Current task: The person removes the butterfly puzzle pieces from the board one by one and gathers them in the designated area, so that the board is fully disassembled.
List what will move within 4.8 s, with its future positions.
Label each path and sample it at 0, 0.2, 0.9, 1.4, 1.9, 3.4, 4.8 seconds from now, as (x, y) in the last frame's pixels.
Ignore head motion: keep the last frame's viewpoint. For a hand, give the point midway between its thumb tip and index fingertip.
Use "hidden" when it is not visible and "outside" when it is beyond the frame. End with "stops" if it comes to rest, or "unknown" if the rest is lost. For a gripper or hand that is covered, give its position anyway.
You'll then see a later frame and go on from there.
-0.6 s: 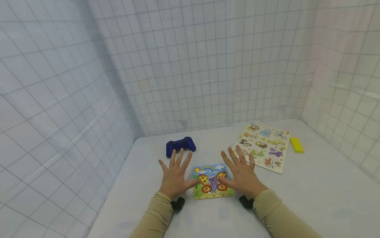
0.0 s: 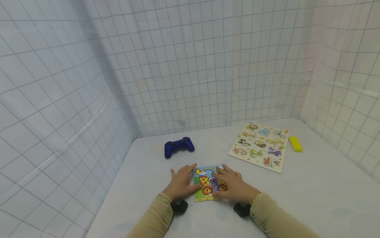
sun puzzle piece: (200, 173) (200, 173) (200, 172) (200, 172) (200, 171) (169, 178) (165, 177)
left hand: (193, 175) (194, 177) (193, 175) (192, 172) (192, 171) (166, 178) (200, 173)
right hand: (206, 181) (207, 187) (205, 188) (204, 189) (204, 189) (207, 189) (208, 178)

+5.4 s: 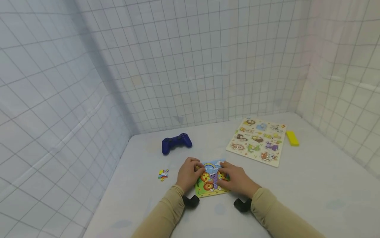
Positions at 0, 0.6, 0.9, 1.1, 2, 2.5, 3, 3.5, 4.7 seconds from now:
butterfly puzzle board: (212, 178) (212, 177) (212, 177) (212, 177) (213, 178) (213, 177) (216, 177) (218, 177) (222, 177)
rainbow puzzle piece: (209, 167) (209, 166) (209, 166) (209, 164) (177, 171) stops
cloud puzzle piece: (218, 165) (218, 165) (218, 165) (218, 165) (218, 165) (218, 165) (218, 165) (218, 165) (226, 163)
left hand: (198, 168) (199, 166) (198, 166) (196, 164) (166, 171) (165, 173) (165, 174) (202, 165) (217, 167)

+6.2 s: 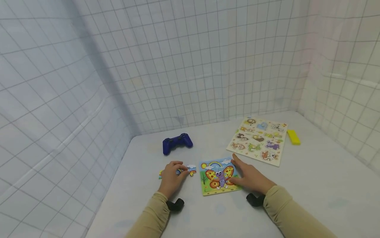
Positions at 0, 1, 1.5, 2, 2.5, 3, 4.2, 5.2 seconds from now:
left hand: (182, 171) (185, 171) (203, 180) (202, 179) (201, 176) (202, 176) (202, 175) (195, 175)
right hand: (225, 166) (225, 165) (210, 174) (210, 183) (210, 184) (210, 184) (209, 189) (209, 189)

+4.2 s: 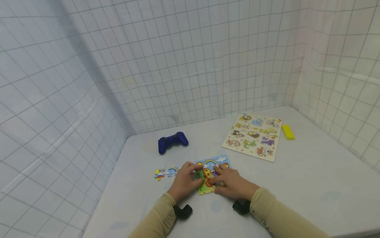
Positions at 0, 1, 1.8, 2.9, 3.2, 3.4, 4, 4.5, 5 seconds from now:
tree and yellow wing puzzle piece: (203, 173) (201, 172) (159, 187) stops
left hand: (198, 173) (191, 174) (152, 191) (201, 171) (203, 173) (203, 173) (204, 171) (205, 169) (197, 168)
right hand: (204, 187) (205, 187) (205, 187) (205, 187) (209, 173) (215, 170) (214, 177) stops

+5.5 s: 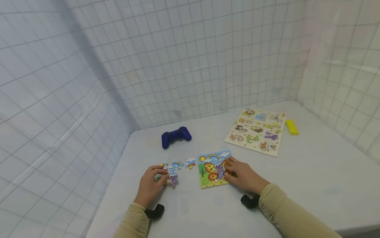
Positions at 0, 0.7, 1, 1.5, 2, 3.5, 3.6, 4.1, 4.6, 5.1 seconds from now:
yellow spotted wing puzzle piece: (226, 167) (226, 167) (226, 167) (226, 167) (226, 167) (228, 165) (228, 166) (226, 166) (189, 170) (191, 176)
left hand: (163, 174) (166, 177) (166, 178) (167, 170) (215, 164) (216, 164) (216, 164) (211, 163) (177, 170) (180, 177)

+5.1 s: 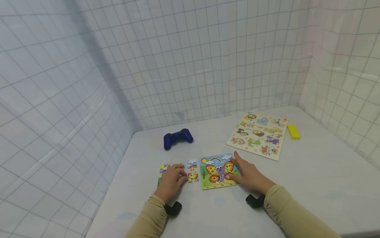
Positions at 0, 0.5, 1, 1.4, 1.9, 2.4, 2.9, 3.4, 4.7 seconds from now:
green corner puzzle piece with orange wing: (208, 182) (208, 182) (208, 182) (209, 180) (210, 180) (209, 179) (158, 193) (160, 198) (160, 199)
left hand: (181, 177) (185, 176) (203, 179) (204, 180) (204, 179) (204, 177) (153, 194) (154, 201) (211, 176)
right hand: (225, 164) (225, 164) (215, 179) stops

